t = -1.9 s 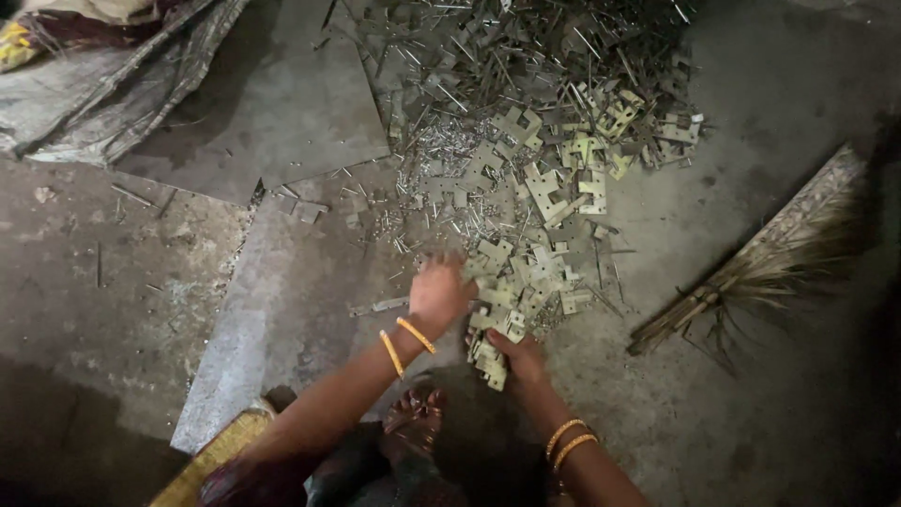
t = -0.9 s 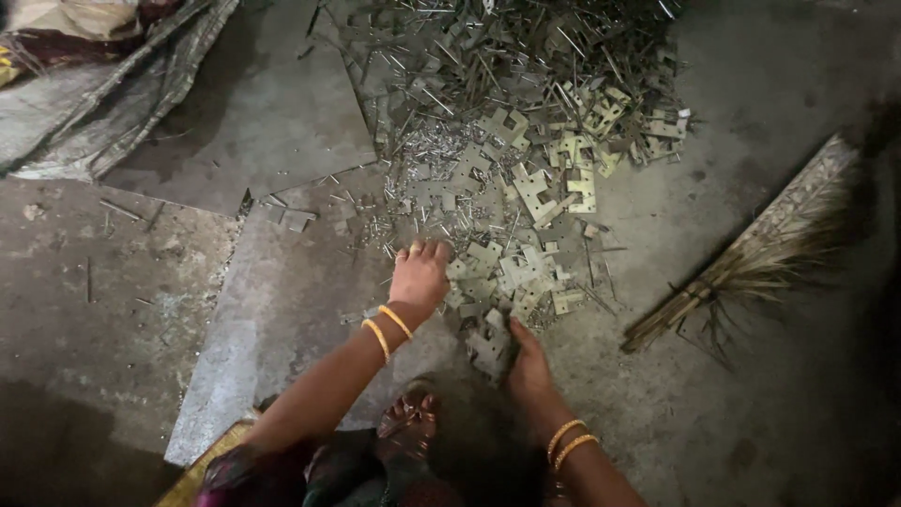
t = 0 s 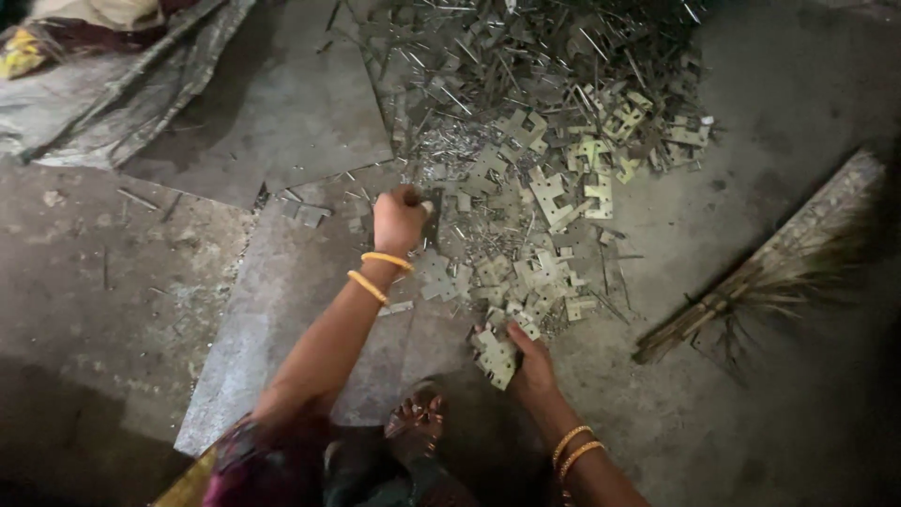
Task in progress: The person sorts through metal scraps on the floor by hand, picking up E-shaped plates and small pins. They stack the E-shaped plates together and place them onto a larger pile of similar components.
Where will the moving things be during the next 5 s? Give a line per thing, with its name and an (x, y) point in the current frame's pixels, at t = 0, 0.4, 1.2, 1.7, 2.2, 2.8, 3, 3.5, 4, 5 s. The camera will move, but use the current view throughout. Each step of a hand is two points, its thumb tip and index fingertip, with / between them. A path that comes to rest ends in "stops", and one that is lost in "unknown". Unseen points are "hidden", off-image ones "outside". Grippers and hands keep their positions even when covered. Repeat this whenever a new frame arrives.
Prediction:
stack of E-shaped metal plates: (498, 349) (491, 346) (479, 356) (490, 348) (488, 335) (472, 352) (476, 346) (489, 325) (478, 339) (495, 339)
left hand: (431, 208)/(429, 199) (436, 299)/(455, 282) (447, 278)/(458, 261) (438, 218)/(447, 202) (433, 216)/(426, 205) (438, 285)/(435, 275) (459, 316)/(471, 308) (436, 201)/(439, 199) (443, 304)/(441, 300) (385, 246)/(399, 231)
right hand: (511, 328)/(495, 321) (492, 330)/(481, 317) (486, 330)/(474, 327) (505, 316)/(487, 312) (515, 297)/(487, 295) (492, 318)/(471, 314) (523, 309)/(474, 304) (500, 310)/(479, 303) (515, 306)/(484, 300) (524, 306)/(491, 299)

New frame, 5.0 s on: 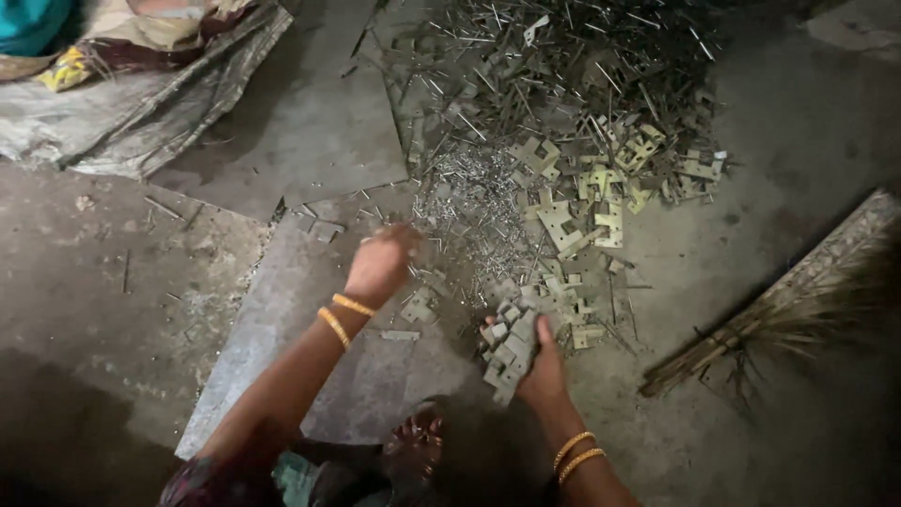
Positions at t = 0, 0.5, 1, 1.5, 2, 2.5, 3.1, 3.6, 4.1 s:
stack of E-shaped metal plates: (508, 351) (491, 353) (432, 322) (327, 341) (316, 332) (320, 353) (267, 349) outside outside
left hand: (404, 254)/(419, 240) (424, 275)/(420, 247) (445, 349)/(428, 318) (309, 359)/(302, 313) (322, 359)/(292, 311) (297, 366)/(290, 327) (289, 359)/(276, 364) outside outside
right hand: (539, 319)/(506, 311) (506, 317)/(493, 320) (457, 308)/(437, 313) (346, 357)/(343, 298) (325, 349)/(321, 305) (341, 354)/(321, 315) (403, 300)/(369, 249) unknown

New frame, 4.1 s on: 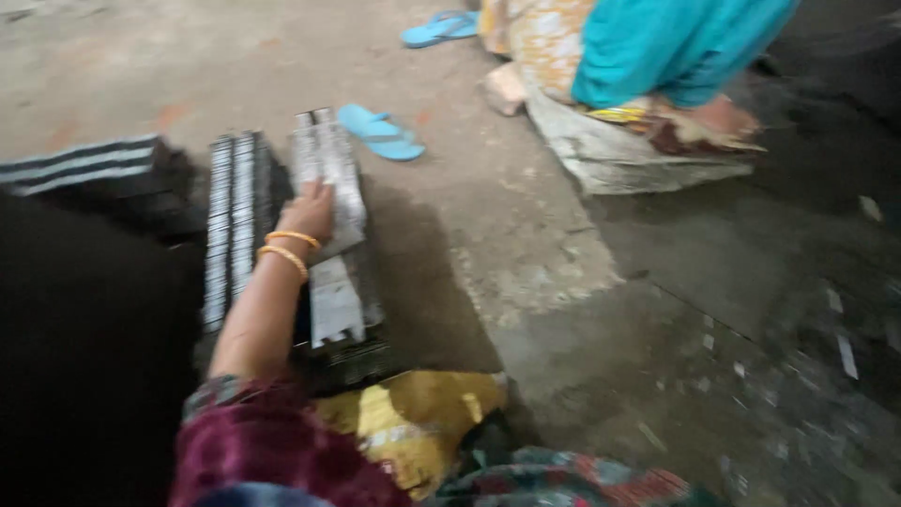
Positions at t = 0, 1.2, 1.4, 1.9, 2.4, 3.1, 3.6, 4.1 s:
E-shaped metal plate: hidden (886, 482) (794, 442) (689, 427) stops
left hand: (328, 215)/(327, 188) (869, 446)/outside (773, 413)/(803, 394) (736, 392)/(757, 352) (779, 462)/(824, 432) outside outside (709, 403)/(748, 392)
right hand: (792, 501)/(795, 449) outside (774, 474)/(848, 472) outside/(692, 492) outside outside outside outside/(742, 506)

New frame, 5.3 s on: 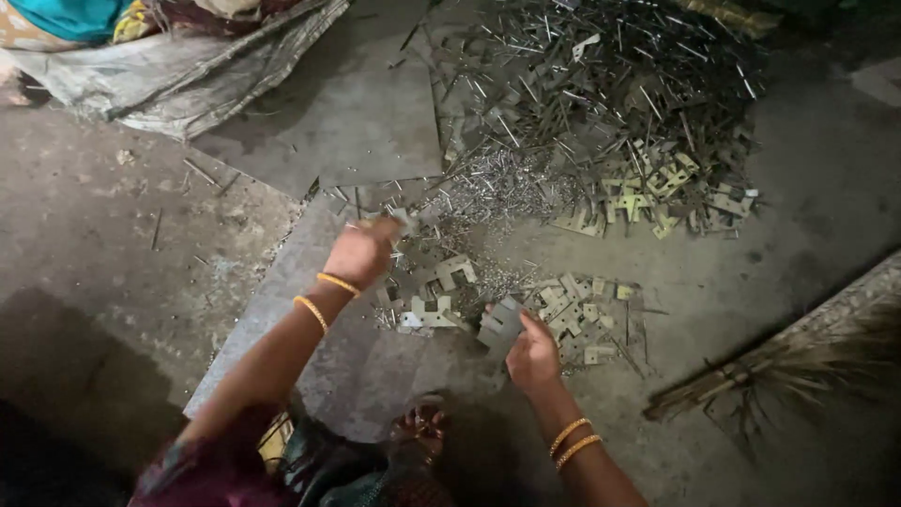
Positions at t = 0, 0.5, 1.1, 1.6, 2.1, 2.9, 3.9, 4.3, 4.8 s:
stack of E-shaped metal plates: (501, 328) (475, 334) (481, 343) (483, 341) (471, 332) (735, 428) (598, 385) (607, 373) (630, 392)
left hand: (389, 237)/(403, 222) (433, 273)/(436, 265) (442, 248)/(444, 226) (386, 228)/(389, 213) (443, 283)/(446, 275) (466, 301)/(481, 284) (582, 261)/(591, 245) (603, 331)/(629, 324) (577, 256)/(571, 246)
right hand: (523, 316)/(501, 303) (492, 319)/(480, 311) (492, 337)/(483, 327) (499, 339)/(486, 327) (499, 328)/(474, 334) (710, 436)/(704, 417) (613, 375)/(601, 360) (651, 368)/(621, 350) (642, 377)/(639, 366)

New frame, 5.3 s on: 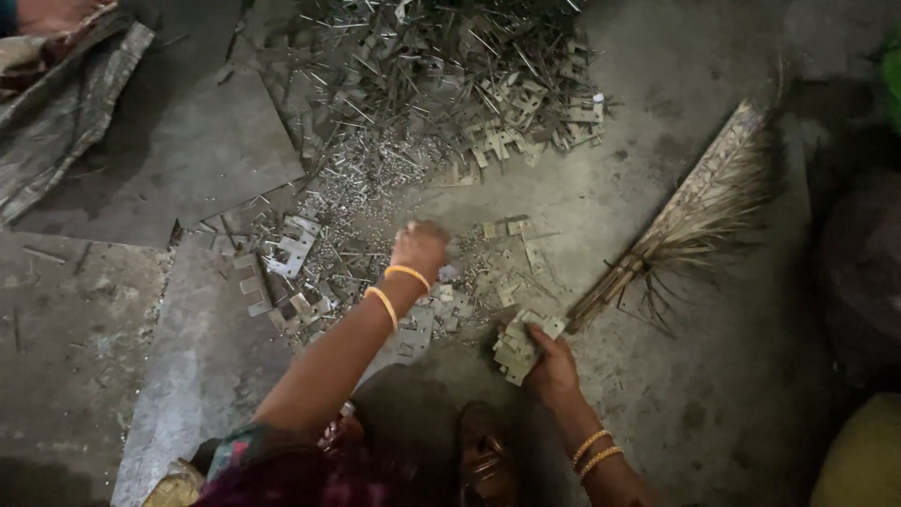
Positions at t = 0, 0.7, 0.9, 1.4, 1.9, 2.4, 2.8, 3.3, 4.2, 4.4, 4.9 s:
stack of E-shaped metal plates: (524, 345) (537, 353) (531, 361) (536, 353) (531, 351) (522, 353) (503, 357) (504, 358) (502, 356) (490, 349) (492, 363)
left hand: (434, 253)/(436, 243) (446, 243)/(443, 223) (500, 271)/(510, 263) (437, 227)/(444, 213) (503, 262)/(506, 250) (391, 296)/(414, 281) (439, 303)/(448, 286) (381, 253)/(380, 246) (419, 225)/(424, 216) (450, 287)/(446, 277) (444, 323)/(445, 313)
right hand: (534, 329)/(522, 323) (559, 334)/(543, 326) (554, 333)/(539, 327) (560, 329)/(538, 323) (561, 321)/(533, 318) (530, 332)/(515, 324) (513, 331)/(495, 328) (516, 332)/(498, 328) (519, 330)/(498, 327) (515, 320)/(496, 320) (518, 328)/(485, 335)

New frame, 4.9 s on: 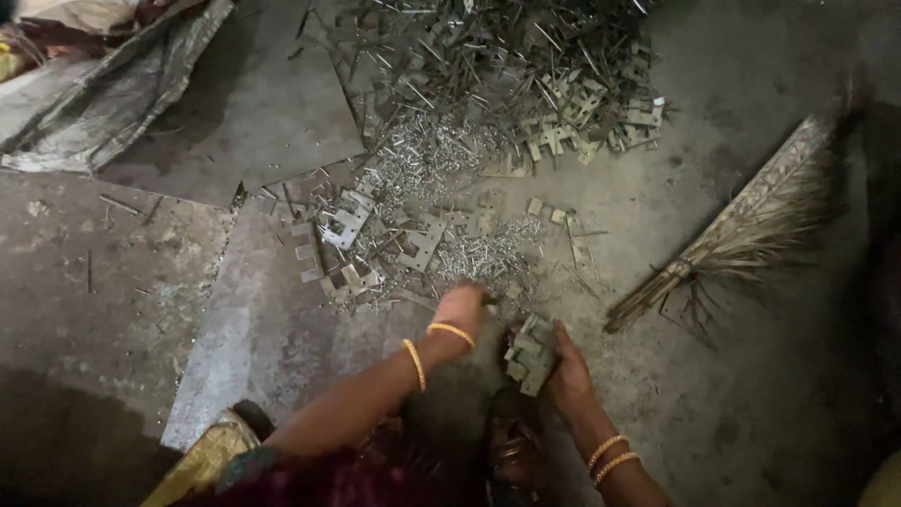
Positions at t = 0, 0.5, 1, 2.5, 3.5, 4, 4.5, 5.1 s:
stack of E-shaped metal plates: (531, 355) (536, 351) (541, 359) (549, 355) (550, 368) stops
left hand: (487, 310)/(488, 301) (493, 314)/(492, 283) (448, 233)/(443, 218) (376, 228)/(352, 201) (527, 291)/(529, 272) (496, 288)/(501, 276) (408, 256)/(412, 250) (412, 247)/(411, 238)
right hand: (562, 324)/(527, 327) (556, 325)/(539, 321) (562, 330)/(538, 327) (567, 336)/(552, 327) (571, 343)/(558, 338) (573, 338)/(558, 334) (571, 340)/(553, 338) (566, 341)/(548, 336)

